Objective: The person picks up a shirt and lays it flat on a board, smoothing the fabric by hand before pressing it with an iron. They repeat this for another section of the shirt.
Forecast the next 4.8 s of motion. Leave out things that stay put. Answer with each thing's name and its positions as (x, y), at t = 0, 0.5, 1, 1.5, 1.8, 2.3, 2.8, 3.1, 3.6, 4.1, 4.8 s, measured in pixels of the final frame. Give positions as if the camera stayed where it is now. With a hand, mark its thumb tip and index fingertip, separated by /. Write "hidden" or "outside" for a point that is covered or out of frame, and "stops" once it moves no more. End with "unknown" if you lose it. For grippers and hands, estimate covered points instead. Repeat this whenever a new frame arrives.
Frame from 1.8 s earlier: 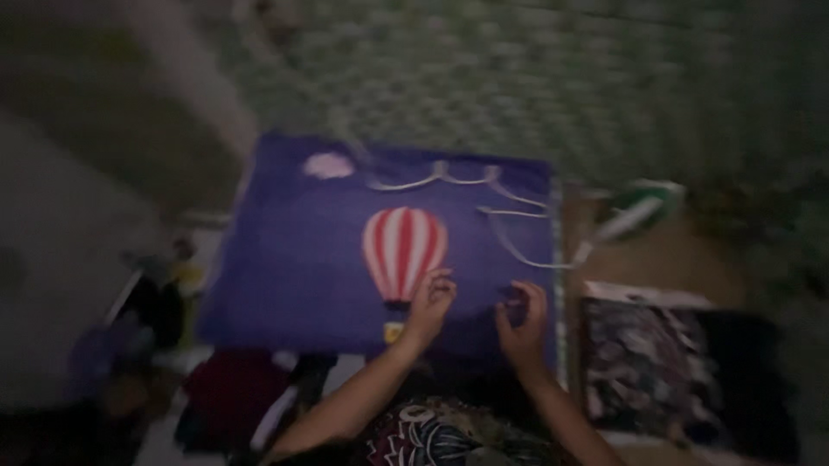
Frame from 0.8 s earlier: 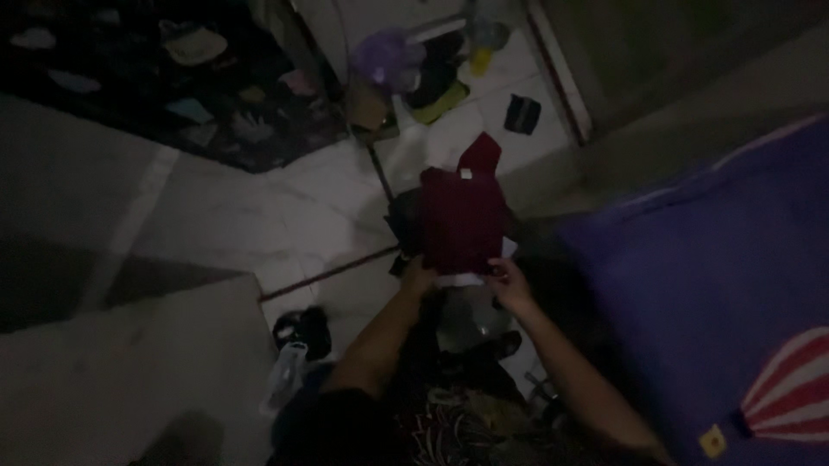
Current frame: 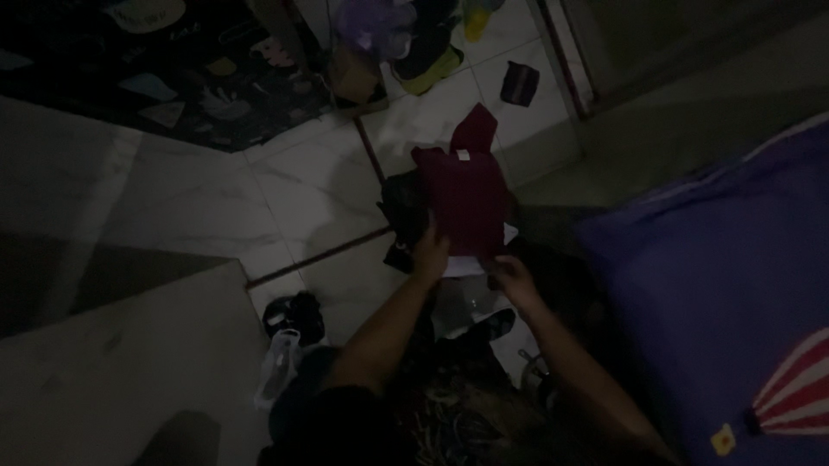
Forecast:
maroon T-shirt: (464, 205) (501, 263) (548, 290) (735, 378) outside outside hidden hidden hidden outside (777, 359)
left hand: (445, 236)/(441, 220) (491, 287)/(505, 285) (497, 210)/(505, 203) (619, 232)/(622, 220) (725, 310)/(749, 288) (792, 375)/(783, 365) outside outside unknown
right hand: (492, 266)/(498, 259) (530, 236)/(509, 237) (572, 286)/(562, 231) (695, 303)/(717, 279) (794, 388)/(813, 375) outside outside outside outside outside (701, 385)/(724, 402)

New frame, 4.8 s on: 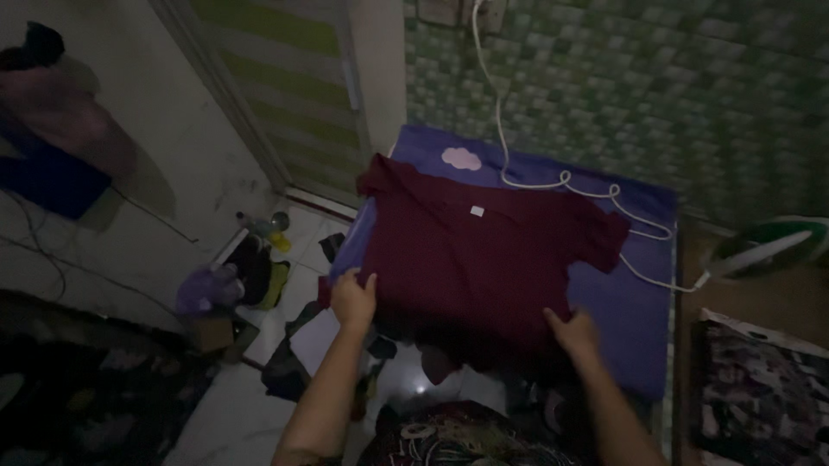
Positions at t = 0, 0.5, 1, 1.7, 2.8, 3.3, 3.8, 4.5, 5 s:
maroon T-shirt: (469, 269) (462, 271) (481, 259) (482, 265) (473, 247) (478, 242) (477, 242) (478, 245) (483, 252)
left hand: (373, 277)/(357, 271) (340, 276)/(338, 281) (389, 253)/(380, 244) (485, 195)/(460, 158) (541, 185)/(525, 156) (542, 180)/(526, 153) (547, 181)/(530, 155) (540, 191)/(523, 166) (620, 292)/(626, 249)
right hand: (545, 308)/(574, 302) (557, 316)/(568, 310) (591, 311)/(611, 306) (643, 247)/(657, 233) (628, 245)/(682, 216) (641, 227)/(658, 229) (619, 249)/(635, 218) (636, 259)/(678, 218) (645, 263)/(665, 256)

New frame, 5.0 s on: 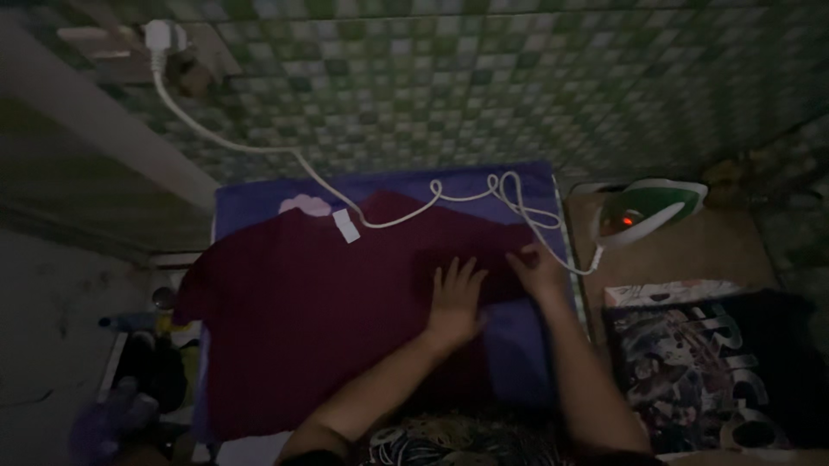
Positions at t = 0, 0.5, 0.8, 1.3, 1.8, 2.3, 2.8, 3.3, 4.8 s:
left hand: (487, 322)/(482, 274) (477, 322)/(499, 282) (484, 275)/(487, 236) (506, 298)/(498, 237) (446, 249)/(443, 223) (473, 272)/(458, 234) (476, 323)/(475, 314) (480, 328)/(481, 321) (368, 265)/(370, 242)
right hand: (515, 260)/(531, 247) (517, 265)/(528, 238) (523, 266)/(542, 237) (516, 269)/(533, 240) (482, 259)/(495, 228) (486, 246)/(495, 213) (487, 245)/(497, 213) (483, 248)/(493, 213) (377, 307)/(385, 264)

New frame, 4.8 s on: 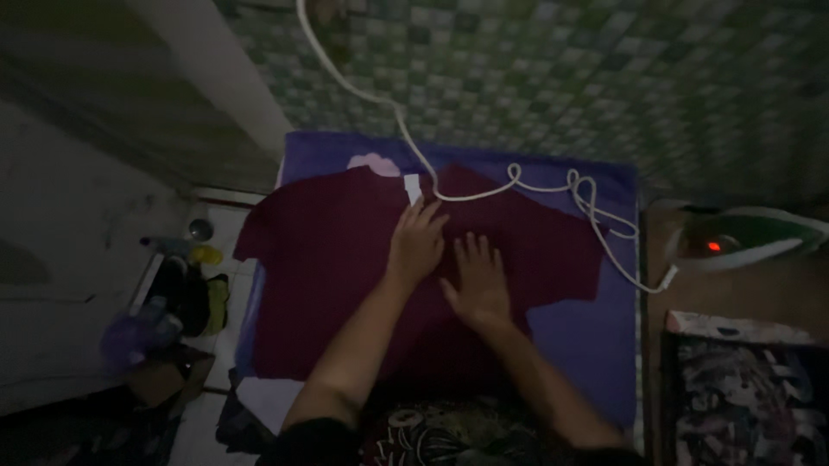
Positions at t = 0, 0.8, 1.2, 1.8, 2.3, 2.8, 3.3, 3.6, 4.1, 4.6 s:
maroon T-shirt: (395, 278) (398, 293) (387, 298) (395, 291) (392, 292) (394, 287) (386, 295) (391, 292) (399, 290) (395, 297)
left hand: (439, 236)/(445, 213) (362, 342)/(339, 301) (280, 361)/(247, 341) (257, 351)/(261, 350) (278, 352)/(285, 352) (270, 342)/(274, 356) (259, 351)/(262, 355) (259, 351)/(267, 356) (265, 345)/(269, 350) (354, 345)/(337, 306)
right hand: (442, 280)/(458, 239) (466, 363)/(490, 321) (501, 367)/(532, 360) (519, 354)/(532, 356) (488, 360)/(520, 367) (512, 361)/(520, 366) (517, 363)/(525, 365) (514, 364)/(517, 364) (518, 376)/(533, 372) (450, 355)/(473, 321)

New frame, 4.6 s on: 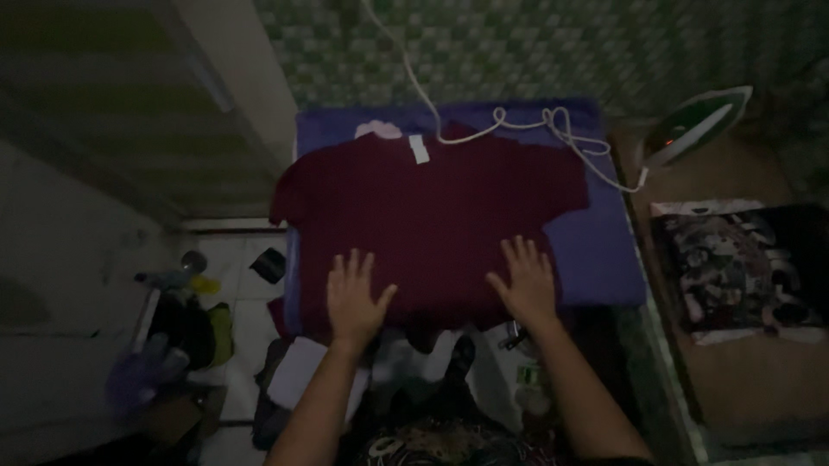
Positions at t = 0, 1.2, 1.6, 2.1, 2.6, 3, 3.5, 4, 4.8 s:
green and white iron: (697, 127) (697, 127) (697, 127) (697, 127) (706, 92) (566, 169) (537, 165) (546, 168) (587, 149)
left hand: (395, 287)/(370, 256) (522, 170)/(506, 129) (524, 169)/(505, 129) (509, 172)/(493, 144) (482, 183)/(470, 154) (448, 183)/(443, 164) (440, 183)/(438, 165) stops
right hand: (485, 279)/(498, 244) (535, 187)/(541, 158) (553, 178)/(573, 144) (659, 159)/(698, 152) (689, 91)/(706, 83) (532, 179)/(542, 161) (504, 163)/(517, 154) (519, 175)/(533, 166) (550, 142)/(575, 138)

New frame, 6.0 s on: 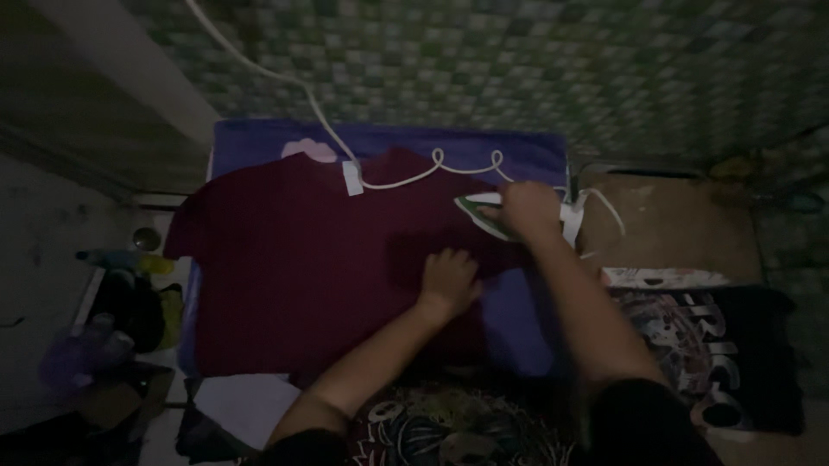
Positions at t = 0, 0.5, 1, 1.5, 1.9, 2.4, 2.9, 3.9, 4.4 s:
maroon T-shirt: (343, 265) (343, 265) (343, 265) (343, 265) (349, 308) (350, 309) (345, 300) (377, 300) (387, 302)
green and white iron: (516, 215) (515, 219) (479, 244) (371, 240) (323, 247) (294, 216) (272, 264) (252, 282) (211, 256)
left hand: (478, 288)/(473, 270) (477, 296)/(472, 286) (298, 277)/(267, 248) (265, 282)/(246, 255) (211, 271)/(154, 271) (180, 268)/(155, 261) (160, 277)/(160, 280) (178, 298)/(188, 300) (188, 305)/(174, 303)
right hand: (480, 214)/(508, 202) (485, 229)/(505, 207) (440, 246)/(464, 231) (333, 251)/(356, 233) (288, 250)/(323, 237) (261, 213)/(299, 201) (243, 279)/(267, 251) (225, 295)/(252, 270) (190, 267)/(209, 245)

